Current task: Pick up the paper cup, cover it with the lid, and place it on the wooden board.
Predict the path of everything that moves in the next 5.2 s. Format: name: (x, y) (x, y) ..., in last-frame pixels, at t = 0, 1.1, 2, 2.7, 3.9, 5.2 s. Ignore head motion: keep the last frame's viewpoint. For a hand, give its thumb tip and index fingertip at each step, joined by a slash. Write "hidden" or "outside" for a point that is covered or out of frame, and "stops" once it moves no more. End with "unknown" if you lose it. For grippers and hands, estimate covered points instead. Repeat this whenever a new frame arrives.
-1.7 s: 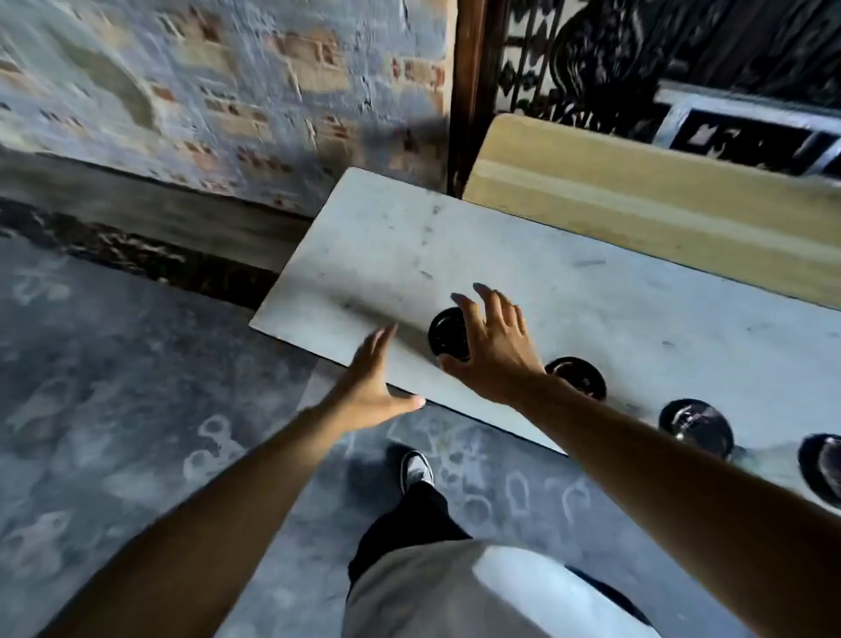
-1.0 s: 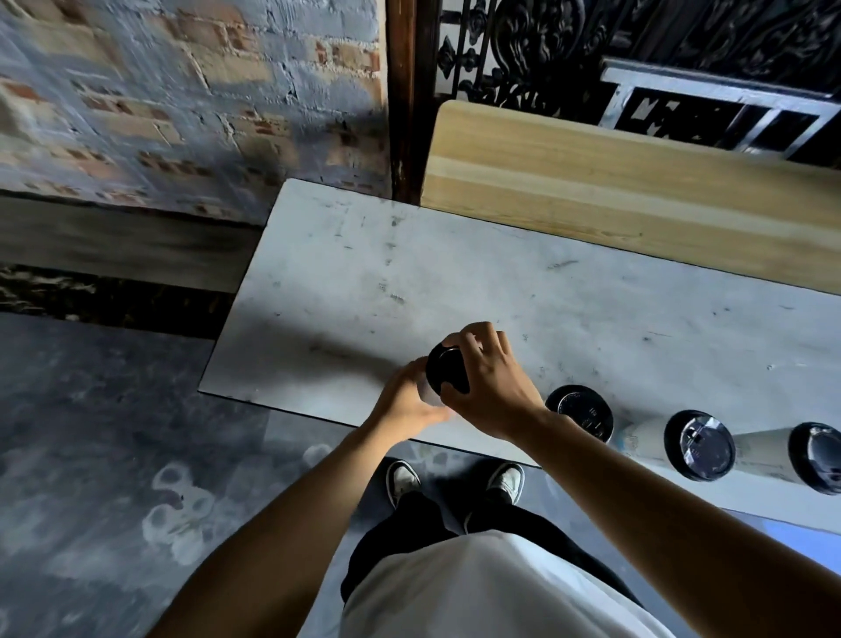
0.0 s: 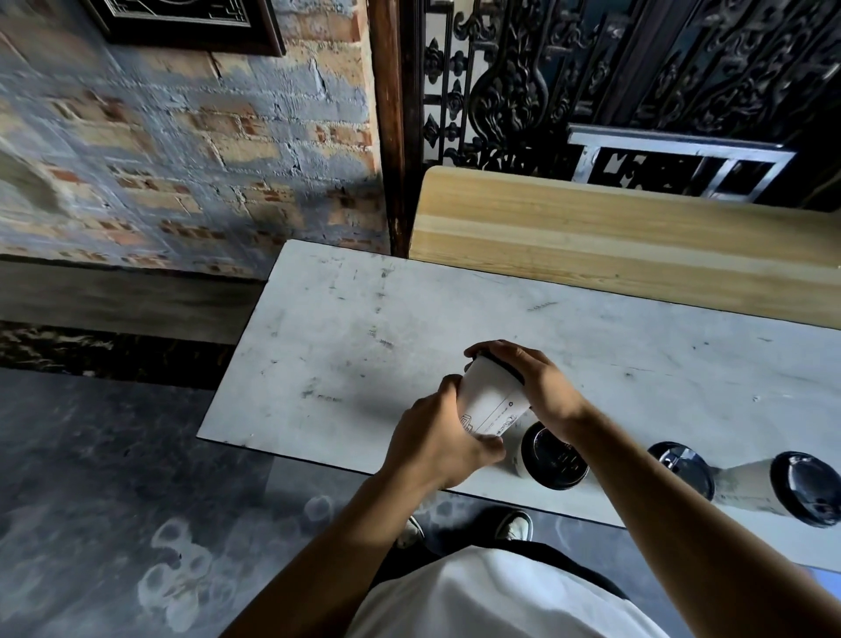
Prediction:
white paper cup with black lid: (490, 395) (466, 395) (476, 382) (481, 376) (481, 375) (476, 359)
left hand: (499, 440)/(470, 398) (436, 365)/(458, 386) (436, 369)/(441, 347) (439, 364)/(446, 350) (441, 385)/(443, 356) (425, 378)/(442, 359)
right hand: (496, 346)/(469, 358) (493, 375)/(476, 349) (505, 369)/(499, 333) (518, 365)/(505, 332) (505, 376)/(504, 330) (496, 377)/(492, 339)

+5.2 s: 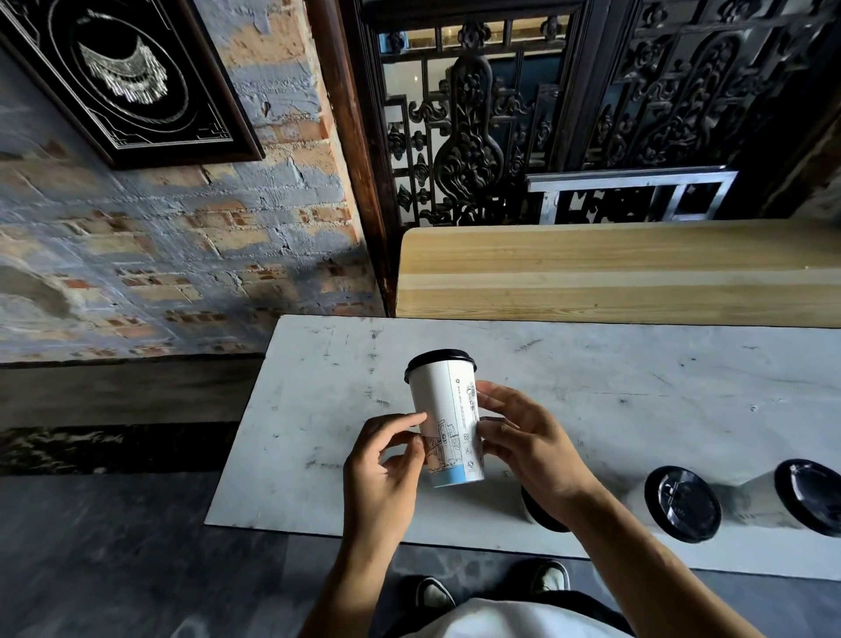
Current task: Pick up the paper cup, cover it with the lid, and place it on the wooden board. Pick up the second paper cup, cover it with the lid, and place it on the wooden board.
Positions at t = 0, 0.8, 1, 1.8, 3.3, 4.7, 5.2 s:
white paper cup with black lid: (447, 417) (423, 403) (423, 372) (410, 246) (412, 259) stops
white paper cup with black lid: (541, 510) (541, 510) (541, 510) (541, 510) (541, 510) (620, 417) (605, 408)
left hand: (411, 439)/(422, 418) (408, 425)/(395, 404) (413, 397)/(398, 369) (408, 279)/(397, 255) (462, 448)/(471, 413) (631, 458)/(581, 407) (609, 451)/(563, 395)
right hand: (478, 427)/(471, 391) (450, 416)/(438, 422) (440, 401)/(437, 387) (416, 270)/(419, 250) (502, 390)/(518, 364) (602, 352)/(581, 380) (598, 354)/(574, 377)

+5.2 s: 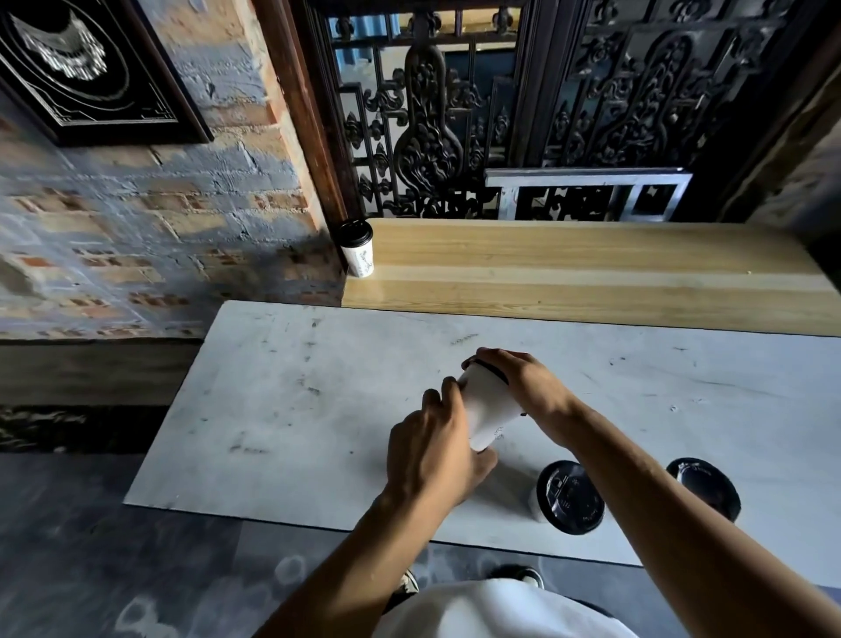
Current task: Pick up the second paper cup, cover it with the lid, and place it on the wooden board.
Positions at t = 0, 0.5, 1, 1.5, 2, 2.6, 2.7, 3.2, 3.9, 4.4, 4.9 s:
white paper cup with black lid: (486, 401) (465, 397) (459, 401) (463, 401) (464, 396) (466, 391) (464, 387) (467, 387) (464, 375) (464, 384) (469, 385)
left hand: (488, 443)/(452, 388) (484, 402)/(453, 390) (425, 370)/(446, 381) (428, 373)/(441, 387) (444, 393)/(448, 366) (434, 387)/(441, 363) (437, 383)/(439, 362) (423, 395)/(447, 370) (428, 389)/(430, 362) (430, 394)/(438, 379) (434, 397)/(438, 379)
right hand: (480, 349)/(463, 370) (489, 343)/(457, 355) (479, 390)/(471, 351) (484, 391)/(474, 355) (474, 387)/(477, 359) (490, 391)/(488, 361) (487, 392)/(484, 363) (480, 388)/(463, 379) (491, 388)/(484, 355) (492, 389)/(476, 358) (483, 395)/(468, 374)

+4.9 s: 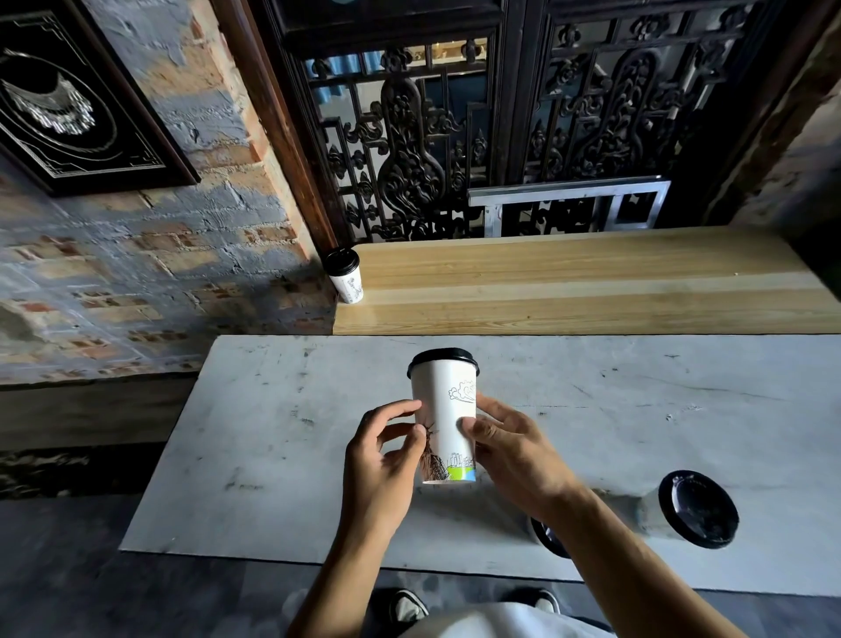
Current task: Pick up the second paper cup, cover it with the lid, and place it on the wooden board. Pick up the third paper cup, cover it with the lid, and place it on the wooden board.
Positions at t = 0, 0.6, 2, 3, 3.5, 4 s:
white paper cup with black lid: (445, 416) (462, 411) (434, 273) stops
white paper cup with black lid: (548, 534) (548, 534) (548, 534) (548, 534) (568, 528) (587, 540)
left hand: (416, 427)/(418, 409) (435, 427)/(431, 410) (426, 303)/(420, 284) (471, 453)/(484, 417) (575, 564)/(553, 511) (596, 585)/(550, 510)
right hand: (464, 423)/(450, 401) (478, 424)/(472, 393) (442, 297)/(443, 282) (546, 413)/(541, 381) (581, 559)/(555, 495) (598, 498)/(559, 477)

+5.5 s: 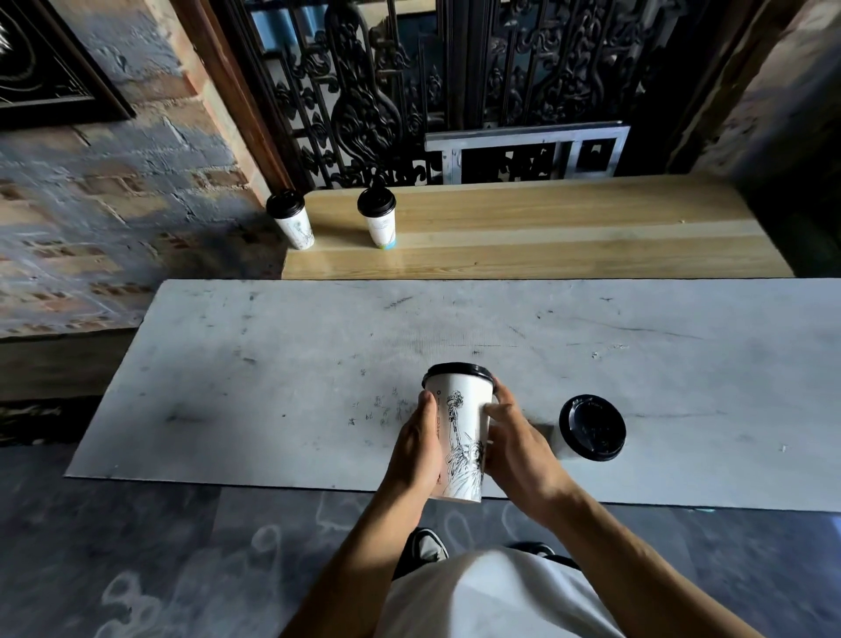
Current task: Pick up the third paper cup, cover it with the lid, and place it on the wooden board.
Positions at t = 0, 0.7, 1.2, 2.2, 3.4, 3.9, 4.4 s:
white paper cup with black lid: (459, 430) (470, 414) (480, 400) (481, 415) (488, 392) (482, 397) (497, 386)
left hand: (423, 389)/(444, 400) (444, 411)/(450, 371) (446, 393)/(458, 362) (435, 420)/(451, 392) (465, 399)/(454, 386) (441, 417)/(463, 388) (469, 408)/(469, 385)
right hand: (482, 409)/(466, 374) (490, 391)/(471, 385) (497, 382)/(491, 358) (503, 409)/(482, 395) (503, 408)/(494, 372) (513, 414)/(504, 366) (512, 405)/(508, 369)

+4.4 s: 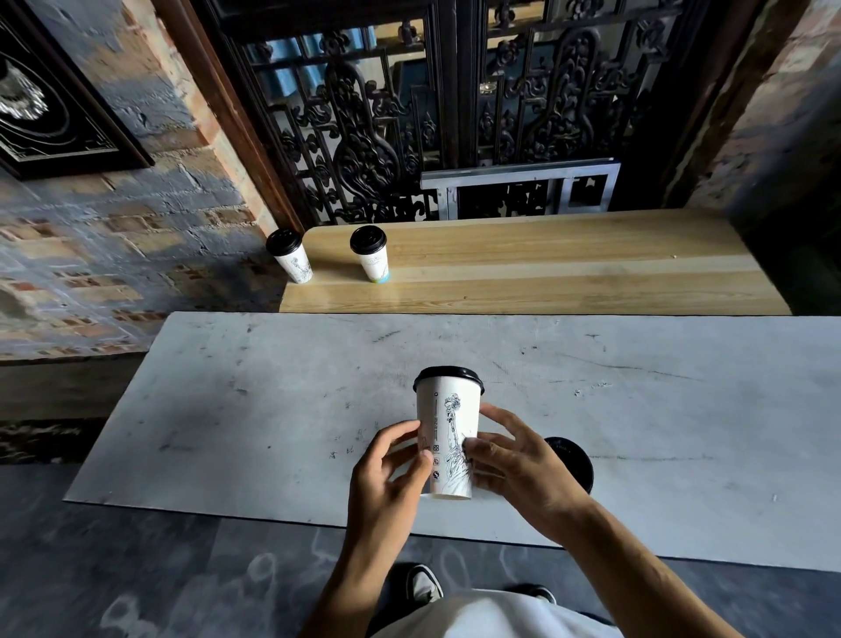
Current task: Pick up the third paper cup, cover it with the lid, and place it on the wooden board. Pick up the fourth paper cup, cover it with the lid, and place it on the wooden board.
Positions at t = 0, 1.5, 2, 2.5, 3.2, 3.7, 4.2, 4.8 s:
white paper cup with black lid: (448, 431) (438, 241) (437, 251) stops
white paper cup with black lid: (568, 466) (568, 466) (568, 466) (568, 466) (568, 466) (586, 475) (593, 475) (594, 457)
left hand: (424, 452)/(423, 429) (434, 270)/(431, 245) (437, 278)/(427, 255) (435, 299)/(416, 274) (524, 522)/(508, 455) (593, 518)/(562, 477) (582, 516)/(552, 465) (580, 498)/(549, 454)
right hand: (462, 451)/(468, 412) (444, 276)/(449, 250) (445, 278)/(448, 259) (467, 290)/(481, 262) (571, 440)/(567, 408) (603, 472)/(585, 437) (595, 414)/(576, 434) (589, 404)/(561, 414)

